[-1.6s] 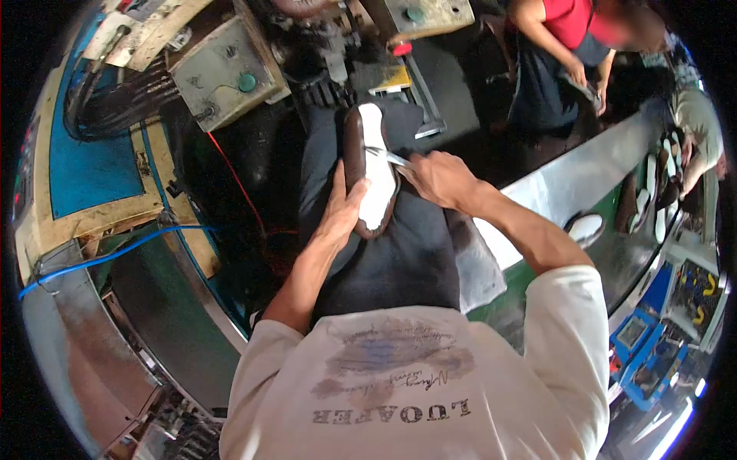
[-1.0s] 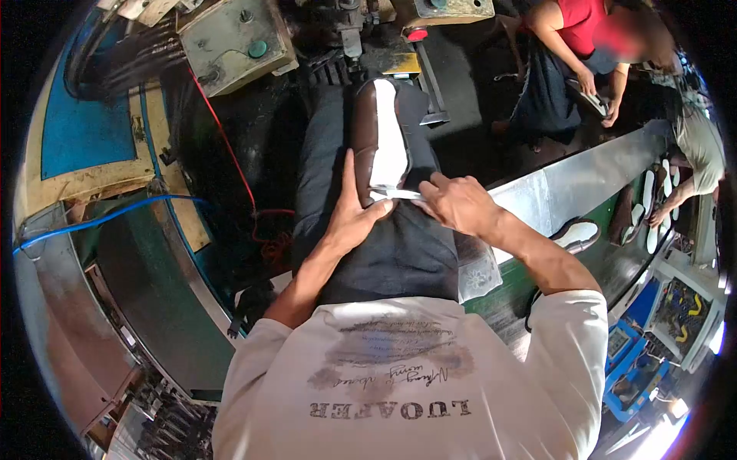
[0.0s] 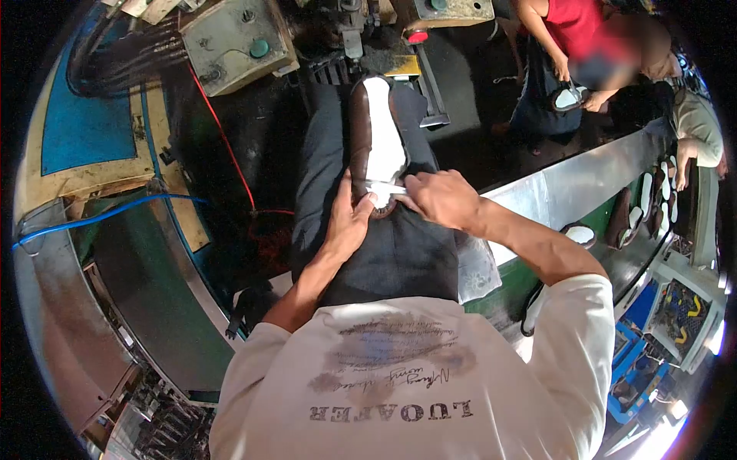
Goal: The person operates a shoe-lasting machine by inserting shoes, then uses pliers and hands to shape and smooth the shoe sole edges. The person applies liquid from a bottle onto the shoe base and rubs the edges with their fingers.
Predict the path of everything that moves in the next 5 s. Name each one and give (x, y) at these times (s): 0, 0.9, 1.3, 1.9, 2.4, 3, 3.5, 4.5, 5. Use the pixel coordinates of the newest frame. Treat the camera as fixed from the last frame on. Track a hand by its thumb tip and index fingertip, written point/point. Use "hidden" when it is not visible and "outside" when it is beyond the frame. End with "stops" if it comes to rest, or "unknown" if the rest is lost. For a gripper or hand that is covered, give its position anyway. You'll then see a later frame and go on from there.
metal lasting pliers: (389, 187) (417, 143) (405, 130) (417, 118) (447, 178) (418, 188) (447, 141) (497, 217) (548, 245)
brown shoe with white insole: (378, 146) (371, 148) (375, 145) (372, 147) (386, 173) (405, 168) (407, 175) (397, 174) (395, 242)
left hand: (370, 193)/(356, 164) (381, 186)/(355, 144) (382, 173)/(353, 135) (364, 191)/(344, 137) (403, 151)/(398, 115) (387, 205)/(372, 151) (395, 184)/(382, 143) (379, 198)/(382, 155) (370, 245)/(405, 225)
right hand: (399, 200)/(416, 190) (430, 167)/(445, 172) (419, 147)/(432, 146) (426, 141)/(440, 147) (453, 205)/(453, 197) (425, 204)/(443, 202) (446, 175)/(456, 148) (494, 230)/(503, 227) (466, 286)/(428, 242)

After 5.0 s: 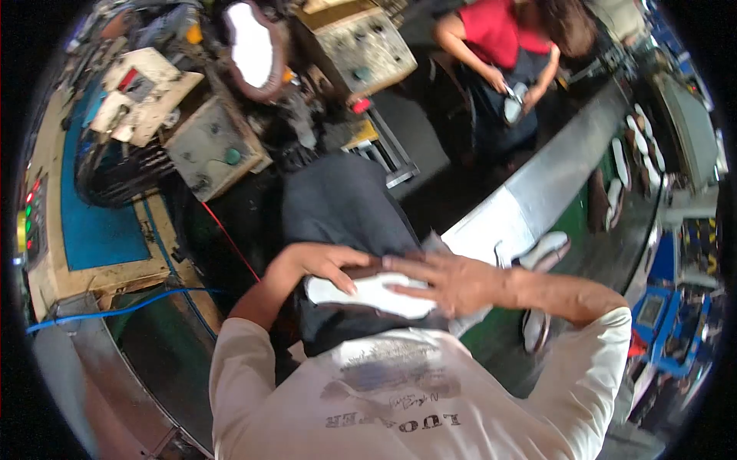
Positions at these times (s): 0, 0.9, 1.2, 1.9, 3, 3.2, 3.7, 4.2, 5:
brown shoe with white insole: (368, 292) (283, 34) (215, 20) (208, 21) hidden hidden hidden hidden hidden
brown shoe with white insole: (253, 48) (233, 55) (200, 174) (255, 226) (261, 211) (244, 263) (146, 324) stops
brown shoe with white insole: (536, 328) (536, 328) (536, 328) (536, 328) (536, 328) (536, 328) (536, 328) (536, 328) (550, 309)
left hand: (349, 299)/(378, 277) (205, 59)/(217, 45) (180, 221)/(181, 172) (236, 257)/(237, 218) (249, 243)/(235, 212) (236, 283)/(224, 266) (203, 344)/(198, 335) (276, 286)/(277, 274) (425, 258)/(431, 233)
right hand: (441, 313)/(389, 286) (327, 111)/(314, 52) (255, 72)/(247, 32) (230, 73)/(229, 33) (288, 170)/(292, 170) (347, 205)/(345, 209) (367, 197)/(364, 197) (544, 244)/(547, 240) (536, 317)/(544, 310)

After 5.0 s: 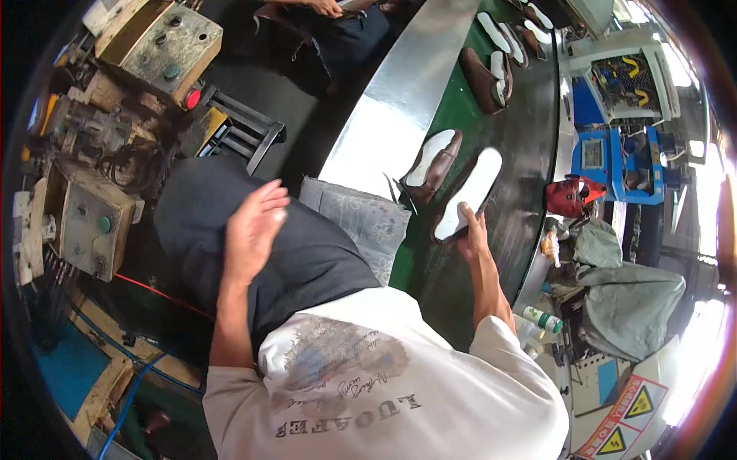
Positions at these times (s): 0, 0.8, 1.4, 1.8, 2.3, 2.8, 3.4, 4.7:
brown shoe with white insole: (468, 193) (211, 252) (199, 262) (190, 266) (204, 257) (218, 237) (226, 233) (183, 148)
left hand: (281, 212)/(278, 183) (175, 252)/(163, 224) (161, 238)/(157, 211) (160, 245)/(153, 219) (173, 221)/(166, 198) (185, 216)/(182, 196) (232, 252)/(206, 229) (46, 171)/(63, 153)
right hand: (463, 206)/(470, 195) (245, 238)/(241, 226) (176, 253)/(167, 204) (180, 261)/(162, 203) (185, 239)/(162, 191) (192, 211)/(187, 179) (259, 238)/(250, 205) (227, 209)/(199, 174)

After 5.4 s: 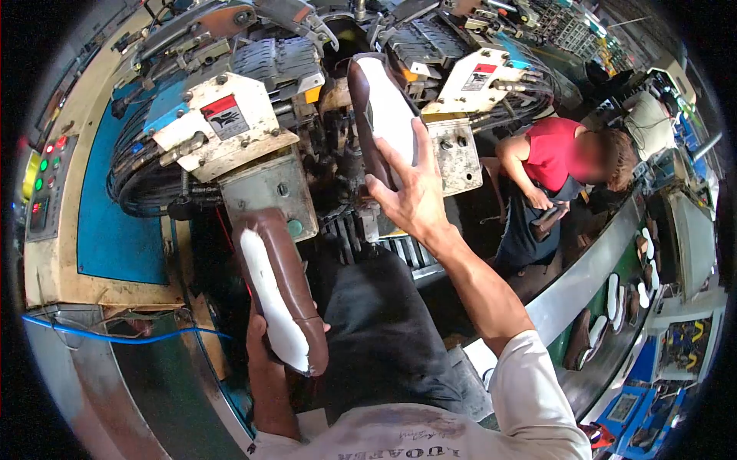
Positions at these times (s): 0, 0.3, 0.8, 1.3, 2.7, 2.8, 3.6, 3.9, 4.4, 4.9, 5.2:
brown shoe with white insole: (280, 292) (297, 321) (322, 313) (340, 289) (435, 345) (440, 346) (483, 386) (492, 378) (491, 374) (502, 357) (506, 354)
brown shoe with white insole: (385, 123) (376, 142) (369, 96) (353, 82) (472, 190) stops
clear bottle with yellowish cap: hidden hidden hidden hidden hidden hidden outside outside (544, 436) (548, 399) (553, 395)
left hand: (257, 320)/(282, 282) (270, 341)/(300, 319) (304, 318)/(323, 300) (320, 283)/(344, 273) (454, 412)/(455, 366) (463, 419)/(468, 373) (497, 452)/(513, 419) (513, 450)/(524, 415) (514, 440)/(525, 404) (509, 413)/(518, 374) (509, 409)/(518, 368)
right hand: (374, 184)/(377, 139) (353, 197)/(357, 150) (347, 144)/(347, 98) (337, 101)/(343, 61) (491, 358)/(488, 339) (495, 383)/(489, 365) outside outside (535, 441)/(556, 435) (546, 405)/(551, 395) (549, 401)/(551, 390)

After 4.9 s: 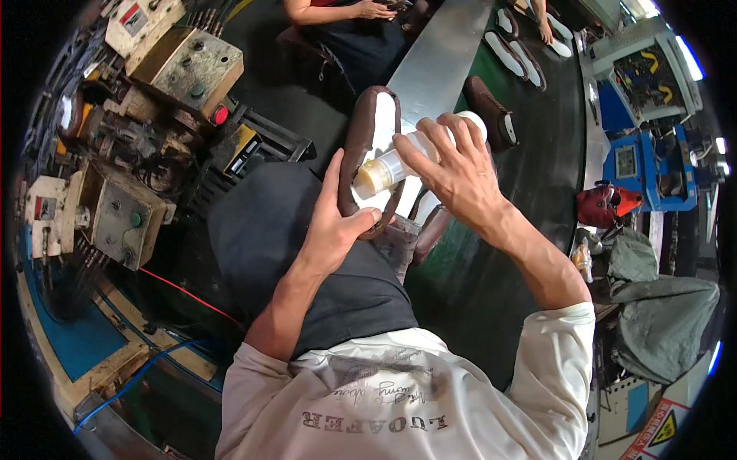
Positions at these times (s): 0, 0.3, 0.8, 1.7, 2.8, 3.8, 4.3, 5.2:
brown shoe with white insole: (371, 161) (355, 156) (349, 156) (441, 184) (359, 185) (263, 195) (249, 220) (247, 205)
clear bottle with yellowish cap: (417, 154) (404, 140) (398, 144) (559, 312) hidden hidden hidden hidden
left hand: (373, 211)/(348, 156) (360, 205)/(332, 149) (354, 204)/(327, 149) (431, 230)/(416, 173) (349, 247)/(327, 181) (278, 247)/(242, 200) (243, 269)/(240, 210) (252, 257)/(230, 210)
right hand: (428, 164)/(401, 142) (415, 153)/(376, 133) (416, 155)/(377, 130) (558, 303)/(566, 312) (391, 242)/(350, 212) (268, 294)/(253, 238) (277, 217)/(231, 210) (286, 243)/(236, 222)

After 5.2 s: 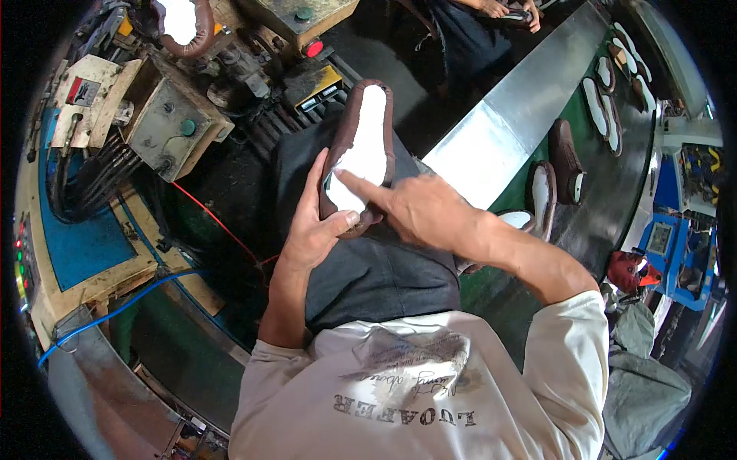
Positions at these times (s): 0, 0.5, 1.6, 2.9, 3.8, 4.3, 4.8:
brown shoe with white insole: (360, 156) (359, 155) (212, 310) hidden hidden hidden hidden
brown shoe with white insole: (509, 225) (509, 225) hidden hidden (505, 247) (547, 176) (368, 214)
left hand: (353, 216)/(333, 153) (355, 223)/(325, 156) (237, 348)/(216, 306) (265, 394)/(258, 390) (449, 195)/(462, 177) (472, 146)/(467, 126) (323, 146)/(326, 136)
right hand: (392, 212)/(346, 172) (381, 247)/(339, 189) (278, 298)/(223, 303) (489, 121)/(481, 76) (524, 230)/(519, 233) (583, 210)/(576, 196) (351, 207)/(366, 143)

